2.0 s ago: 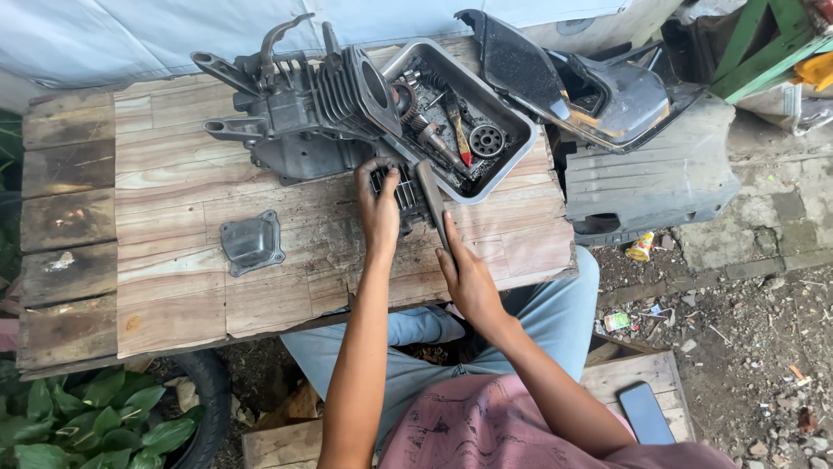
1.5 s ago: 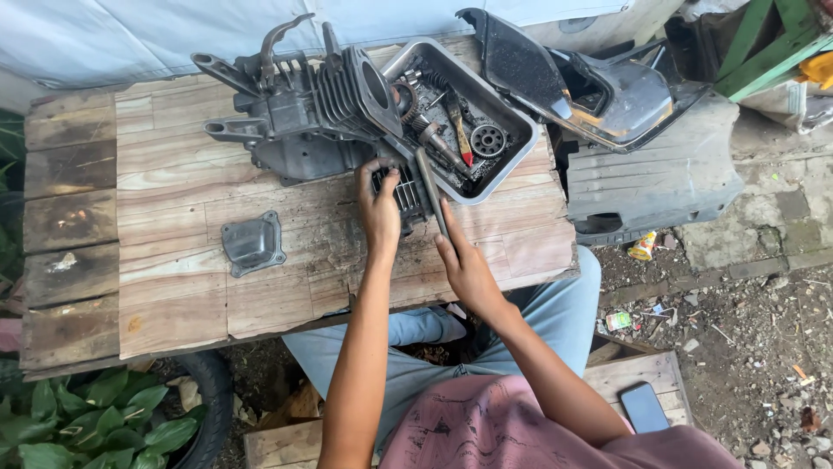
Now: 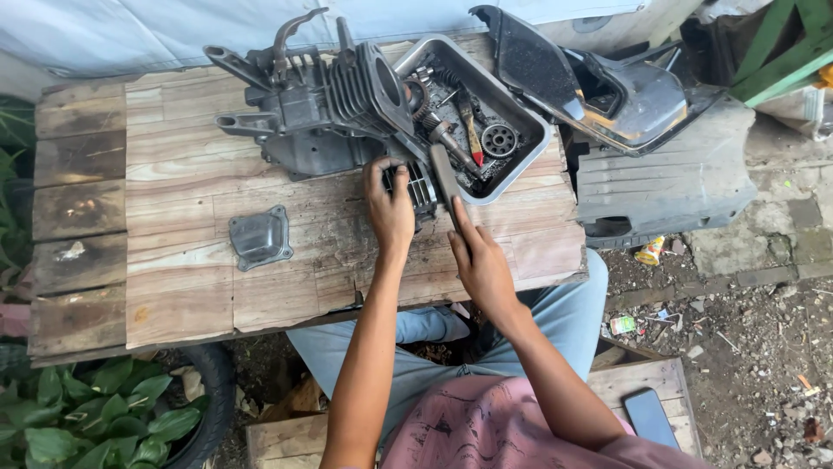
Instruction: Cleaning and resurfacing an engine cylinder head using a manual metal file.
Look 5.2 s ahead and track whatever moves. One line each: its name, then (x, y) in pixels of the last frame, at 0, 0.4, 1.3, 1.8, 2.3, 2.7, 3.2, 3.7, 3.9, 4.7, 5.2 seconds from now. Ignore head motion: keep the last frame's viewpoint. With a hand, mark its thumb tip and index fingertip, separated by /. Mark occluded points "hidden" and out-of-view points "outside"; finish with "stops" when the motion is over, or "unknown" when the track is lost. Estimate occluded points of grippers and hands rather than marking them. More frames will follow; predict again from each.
long-handled wire brush: (450, 194) (444, 185) (450, 207) (443, 184) (439, 174) (458, 223) (458, 224) (447, 189) (448, 202) stops
left hand: (406, 172)/(404, 167) (405, 174)/(404, 168) (404, 176)/(404, 171) (408, 166)/(386, 158) (411, 178)/(398, 170) (410, 186)/(401, 178) (415, 200)/(407, 192) (416, 198)/(408, 190) (404, 182)/(399, 175) (405, 184)/(400, 184) (403, 181)/(401, 175)
right hand: (449, 236)/(453, 197) (442, 224)/(444, 183) (452, 252)/(448, 213) (446, 227)/(442, 189) (443, 216)/(437, 178) (461, 271)/(456, 230) (463, 272)/(461, 230) (453, 237)/(450, 196) (454, 253)/(452, 211) stops

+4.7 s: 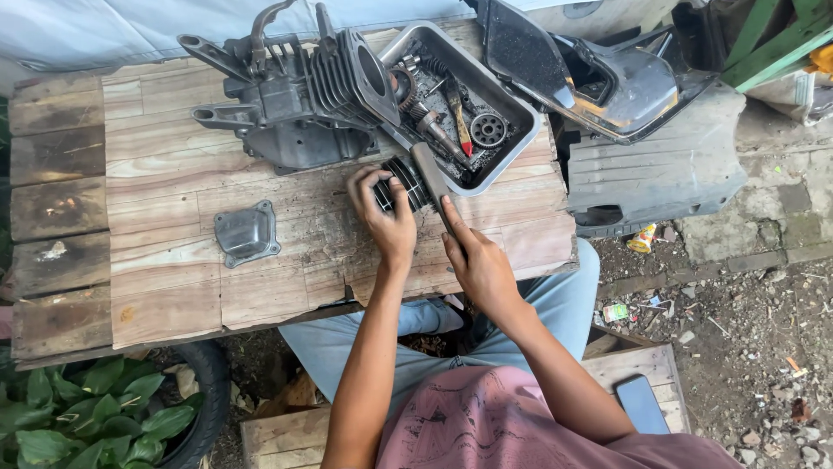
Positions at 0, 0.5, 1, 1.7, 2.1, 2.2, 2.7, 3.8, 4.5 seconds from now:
long-handled wire brush: (439, 191) (441, 195) (440, 194) (427, 167) (438, 204) (432, 188) (427, 197) (458, 199) (436, 203)
left hand: (395, 177)/(391, 177) (394, 174)/(391, 168) (402, 161)/(387, 158) (390, 162)/(386, 148) (391, 164)/(394, 159) stops
right hand: (445, 241)/(442, 200) (447, 244)/(444, 202) (446, 241)/(443, 200) (430, 216)/(431, 174) (435, 251)/(435, 211) (430, 235)/(429, 194) (430, 245)/(427, 205) (462, 232)/(458, 201) (440, 239)/(440, 201)

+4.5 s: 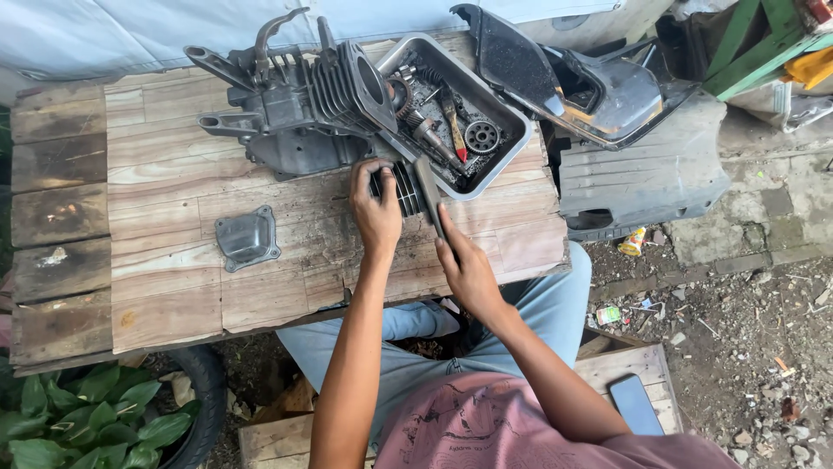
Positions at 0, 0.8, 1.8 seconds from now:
right hand: (437, 241)/(437, 204) (431, 257)/(431, 216) (453, 228)/(439, 207)

